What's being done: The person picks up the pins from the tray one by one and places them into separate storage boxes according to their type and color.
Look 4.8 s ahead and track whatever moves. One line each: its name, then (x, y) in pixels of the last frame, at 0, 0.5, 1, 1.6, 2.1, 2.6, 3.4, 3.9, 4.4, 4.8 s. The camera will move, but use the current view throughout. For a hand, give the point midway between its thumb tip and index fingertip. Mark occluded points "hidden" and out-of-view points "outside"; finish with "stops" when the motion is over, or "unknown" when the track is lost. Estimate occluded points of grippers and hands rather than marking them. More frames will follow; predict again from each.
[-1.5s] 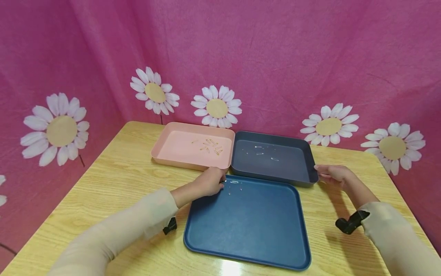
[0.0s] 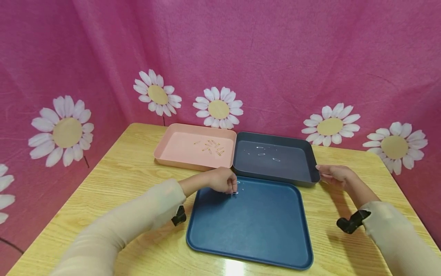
white paper clip: (236, 193) (252, 178) (267, 157) (267, 165) stops
pink paper clip: hidden hidden hidden hidden hidden hidden (236, 201) (248, 196) (261, 179) (270, 161)
left hand: (234, 190) (250, 175) (266, 157) (262, 156) (246, 177) (236, 190) (237, 199) (247, 193) (259, 177) (268, 162)

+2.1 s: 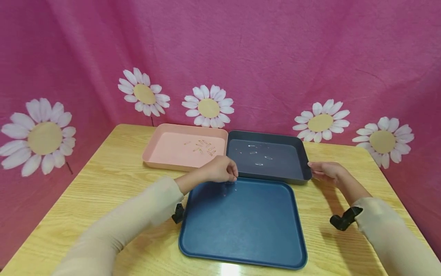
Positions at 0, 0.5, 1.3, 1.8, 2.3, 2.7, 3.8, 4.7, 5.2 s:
pink paper clip: hidden hidden (229, 202) (241, 197) (253, 178) (262, 160) hidden (254, 154) (254, 154)
left hand: (238, 177) (229, 191) (229, 200) (240, 194) (252, 177) (260, 161) (260, 156) (232, 184) (227, 194)

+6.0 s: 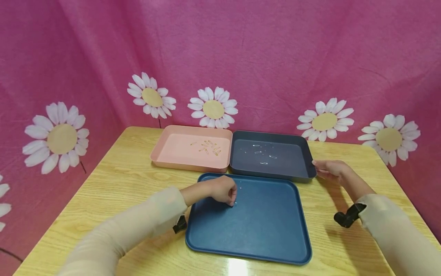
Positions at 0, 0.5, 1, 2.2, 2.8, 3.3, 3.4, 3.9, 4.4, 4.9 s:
white paper clip: (235, 202) (247, 182) (252, 160) hidden hidden (257, 153) stops
small metal pin: (240, 188) (240, 188) (240, 188) (240, 188) (240, 188) hidden hidden hidden (238, 205) hidden
left hand: (234, 201) (246, 181) (251, 160) (256, 154) (256, 162) (242, 180) (241, 183) (238, 199) (244, 199) unknown

